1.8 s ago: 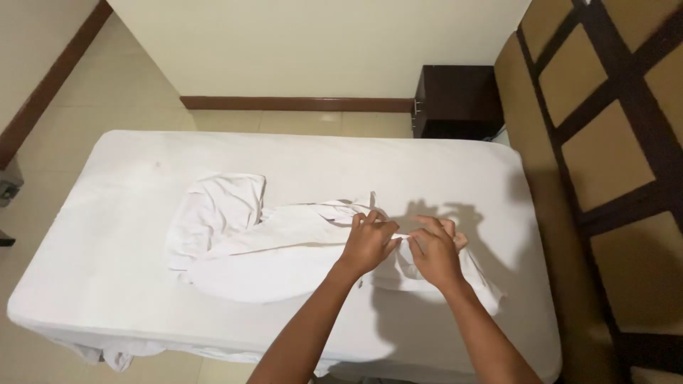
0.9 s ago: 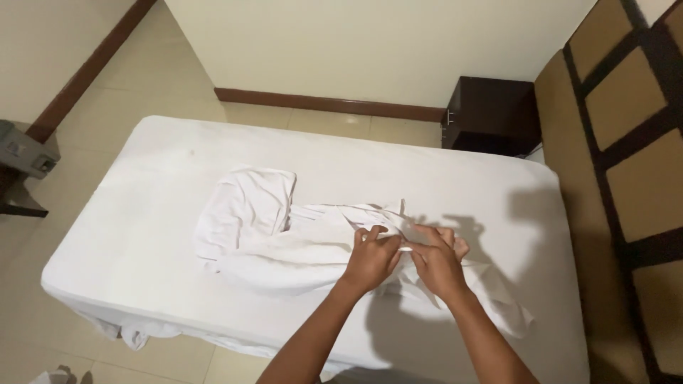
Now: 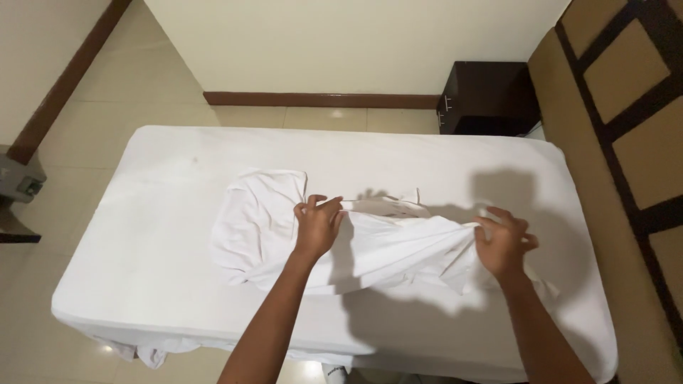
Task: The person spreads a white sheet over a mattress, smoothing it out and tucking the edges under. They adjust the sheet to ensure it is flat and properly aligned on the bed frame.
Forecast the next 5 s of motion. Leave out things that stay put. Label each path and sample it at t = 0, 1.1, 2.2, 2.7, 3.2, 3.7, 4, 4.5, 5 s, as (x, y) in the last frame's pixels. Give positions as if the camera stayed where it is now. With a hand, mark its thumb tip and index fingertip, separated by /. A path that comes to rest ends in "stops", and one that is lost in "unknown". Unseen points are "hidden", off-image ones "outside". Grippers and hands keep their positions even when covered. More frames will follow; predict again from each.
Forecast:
white flat sheet: (357, 243) (387, 256) (383, 262) (331, 261) (329, 260) (333, 273) (346, 276) (339, 280) (352, 278)
left hand: (344, 215)/(342, 202) (398, 230)/(396, 222) (316, 296)/(316, 292) (271, 314)/(276, 298) (327, 324)/(333, 310) outside/(382, 378) (388, 379)/(389, 370) (375, 368)/(374, 359) (374, 346)/(377, 339)
right hand: (476, 233)/(476, 223) (466, 261)/(462, 252) (364, 323)/(356, 312) (281, 324)/(291, 286) (362, 339)/(360, 319) outside outside (380, 373)/(381, 358) outside

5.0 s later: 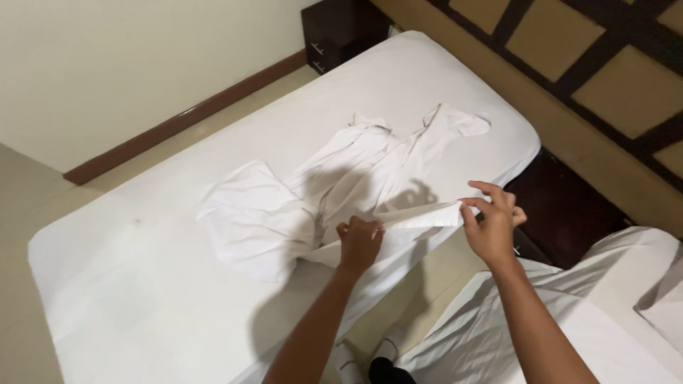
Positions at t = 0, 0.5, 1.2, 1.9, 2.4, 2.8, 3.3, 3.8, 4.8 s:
white flat sheet: (339, 197) (332, 195) (332, 197) (340, 186) (323, 194) (322, 195) (325, 199) (333, 202) (329, 203)
left hand: (382, 233)/(380, 229) (380, 214)/(381, 206) (332, 230)/(333, 233) (334, 222)/(336, 220) (291, 234)/(291, 234) (302, 240)/(296, 217) (305, 240)/(309, 239) (313, 248)/(315, 250) (289, 240)/(296, 225)
right hand: (462, 210)/(460, 207) (457, 223)/(457, 207) (407, 230)/(401, 224) (339, 234)/(345, 217) (326, 228)/(324, 223) (323, 236)/(320, 230) (326, 258)/(332, 235) (329, 252)/(325, 245) (308, 233)/(301, 220)

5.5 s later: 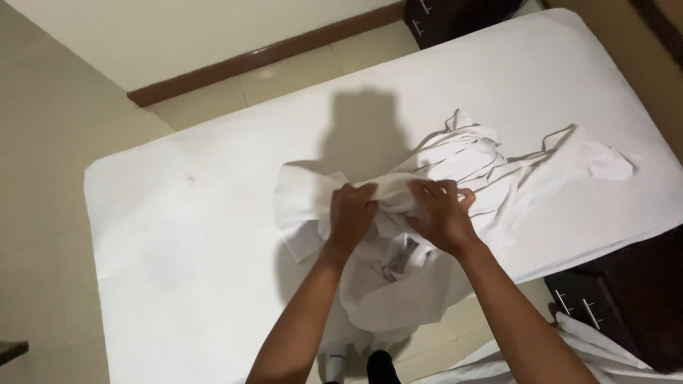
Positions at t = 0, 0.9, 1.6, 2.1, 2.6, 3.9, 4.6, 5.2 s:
white flat sheet: (427, 208) (454, 212) (446, 209) (456, 205) (456, 205) (479, 175) (439, 211) (438, 201)
left hand: (372, 202)/(374, 188) (451, 151)/(446, 145) (390, 226)/(390, 205) (352, 249)/(356, 229) (326, 285)/(342, 267) (348, 339)/(352, 336) (254, 366)/(259, 358) (238, 375)/(244, 354)
right hand: (412, 218)/(411, 189) (541, 154)/(535, 128) (482, 220)/(495, 193) (436, 253)/(445, 229) (351, 298)/(364, 276) (346, 355)/(379, 324) outside outside/(245, 373)

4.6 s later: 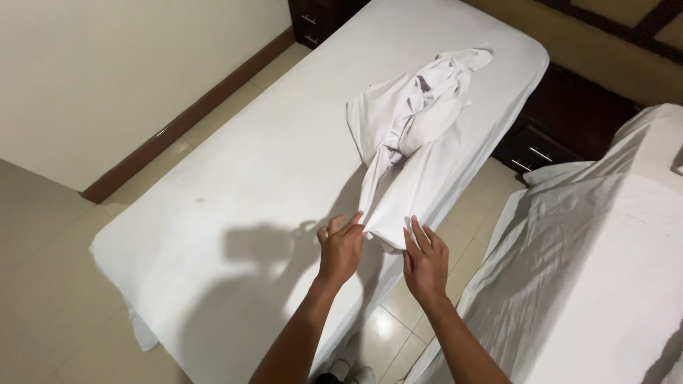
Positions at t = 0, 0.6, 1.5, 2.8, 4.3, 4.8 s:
white flat sheet: (414, 133) (411, 124) (407, 107) (407, 136) (380, 168) (371, 175)
left hand: (365, 235)/(365, 231) (359, 243)/(357, 226) (334, 243)/(335, 246) (338, 219)/(346, 204) (230, 228)/(235, 223) (236, 265)/(242, 257)
right hand: (405, 251)/(404, 229) (372, 238)/(367, 218) (345, 249)/(351, 227) (341, 280)/(341, 269) (291, 289)/(290, 277) (243, 276)/(249, 259)

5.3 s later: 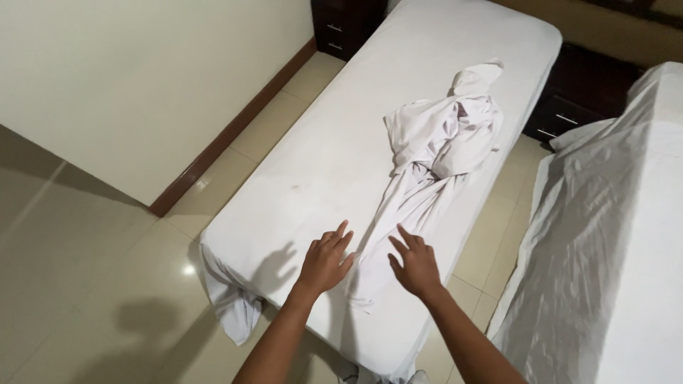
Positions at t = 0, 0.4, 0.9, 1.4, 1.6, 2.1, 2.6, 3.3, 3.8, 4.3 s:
left hand: (351, 258)/(350, 235) (356, 250)/(356, 224) (353, 259)/(354, 229) (302, 281)/(301, 249) (269, 291)/(267, 261) (203, 301)/(203, 271) (193, 289)/(195, 257) (214, 216)/(220, 191) (228, 172)/(235, 148) (243, 121)/(251, 102)
right hand: (390, 258)/(390, 238) (431, 259)/(438, 234) (469, 285)/(485, 259) (432, 327)/(456, 297) (401, 335)/(425, 305) (348, 335)/(371, 310) (328, 312)/(351, 289) (330, 248)/(353, 230) (325, 218)/(349, 204) (328, 186)/(352, 174)

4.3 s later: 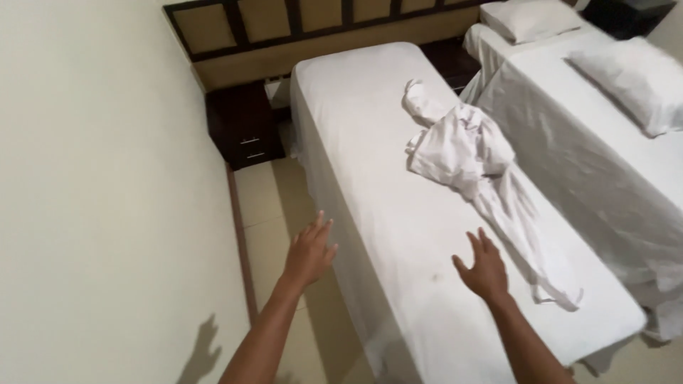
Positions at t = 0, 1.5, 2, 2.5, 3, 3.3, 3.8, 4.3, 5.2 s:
white flat sheet: (475, 171) (475, 171) (475, 171) (475, 171) (475, 171) (480, 191) (476, 196) (481, 195) (491, 205)
left hand: (334, 245)/(328, 220) (373, 131)/(381, 116) (400, 144)/(413, 134) (419, 164)/(432, 156) (462, 173)/(481, 166) (457, 172)/(458, 172) (405, 138)/(405, 138) (430, 157)/(445, 138) (389, 121)/(397, 117)
right hand: (456, 258)/(472, 233) (442, 188)/(465, 178) (432, 193)/(456, 192) (439, 199)/(460, 200) (455, 192)/(475, 191) (456, 188)/(478, 184) (419, 165)/(424, 153) (445, 176)/(461, 169) (447, 172)/(459, 162)

